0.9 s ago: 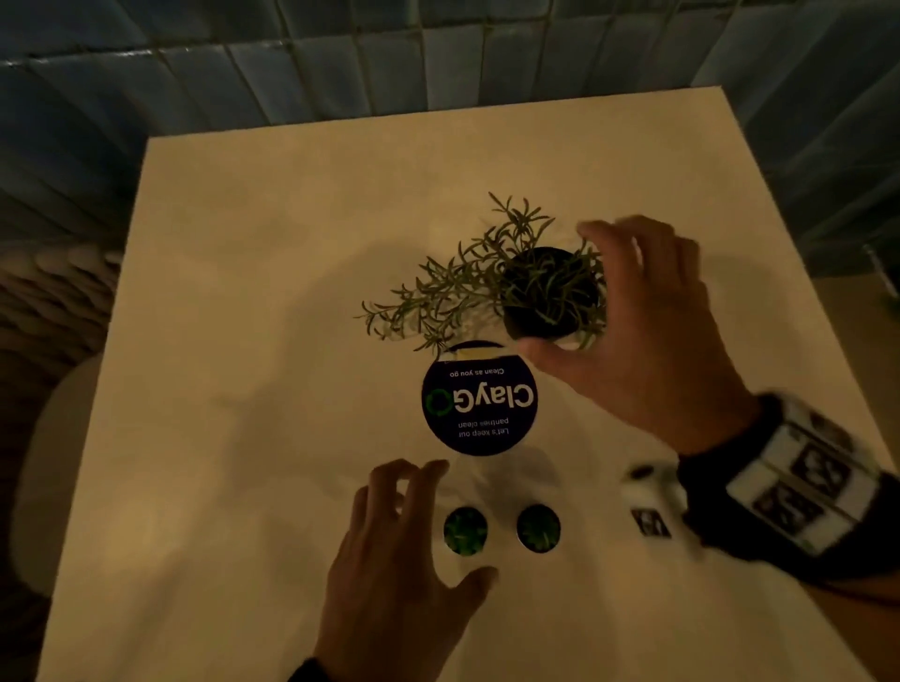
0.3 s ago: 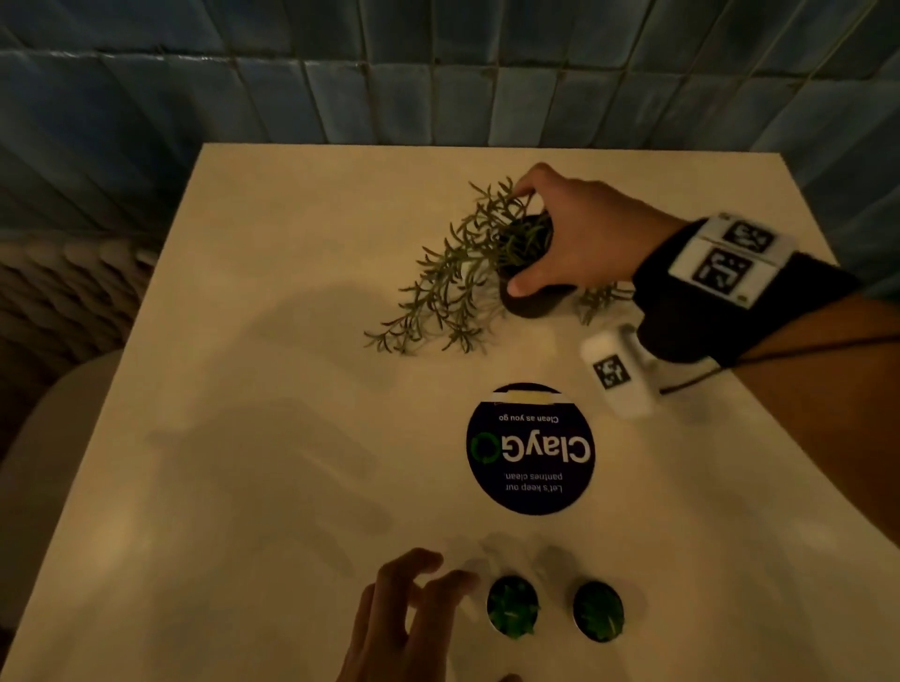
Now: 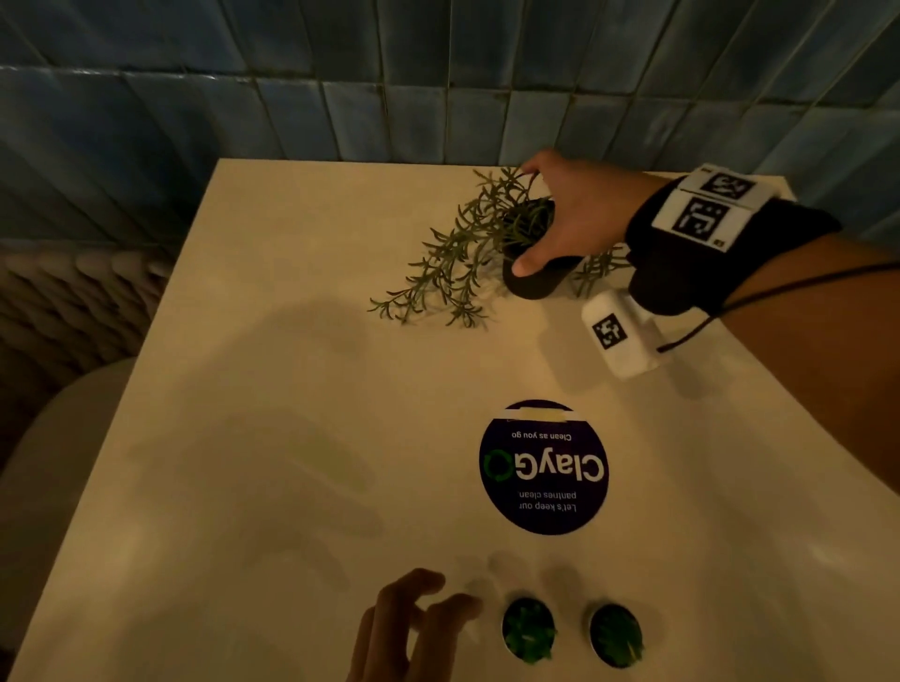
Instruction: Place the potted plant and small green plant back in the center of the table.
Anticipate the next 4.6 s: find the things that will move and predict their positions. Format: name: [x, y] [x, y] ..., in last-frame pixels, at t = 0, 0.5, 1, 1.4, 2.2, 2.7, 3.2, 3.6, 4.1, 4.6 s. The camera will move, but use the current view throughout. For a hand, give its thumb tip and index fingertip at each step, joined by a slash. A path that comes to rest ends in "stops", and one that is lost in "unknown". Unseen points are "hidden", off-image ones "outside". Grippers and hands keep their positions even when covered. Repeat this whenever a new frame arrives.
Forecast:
small green succulent: [529, 629] [529, 629] [529, 629] [529, 629] [543, 634] [525, 317] [516, 320] stops
small green succulent: [616, 634] [616, 634] [616, 634] [616, 634] [615, 623] [583, 325] [567, 314] [568, 322] stops
left hand: [503, 640]/[506, 624] [504, 657]/[494, 630] [529, 665]/[518, 627] outside/[521, 595] [584, 647]/[571, 579] [534, 328]/[511, 318] [520, 319]/[517, 291] [523, 342]/[514, 298] [500, 368]/[487, 335] [510, 344]/[484, 320]
right hand: [513, 268]/[528, 169] [526, 279]/[530, 176] [530, 274]/[536, 161] [548, 335]/[572, 220] [581, 653]/[587, 582] [559, 349]/[579, 321] [548, 339]/[563, 314] [541, 262]/[558, 162] [520, 270]/[542, 225] [585, 271]/[632, 230]

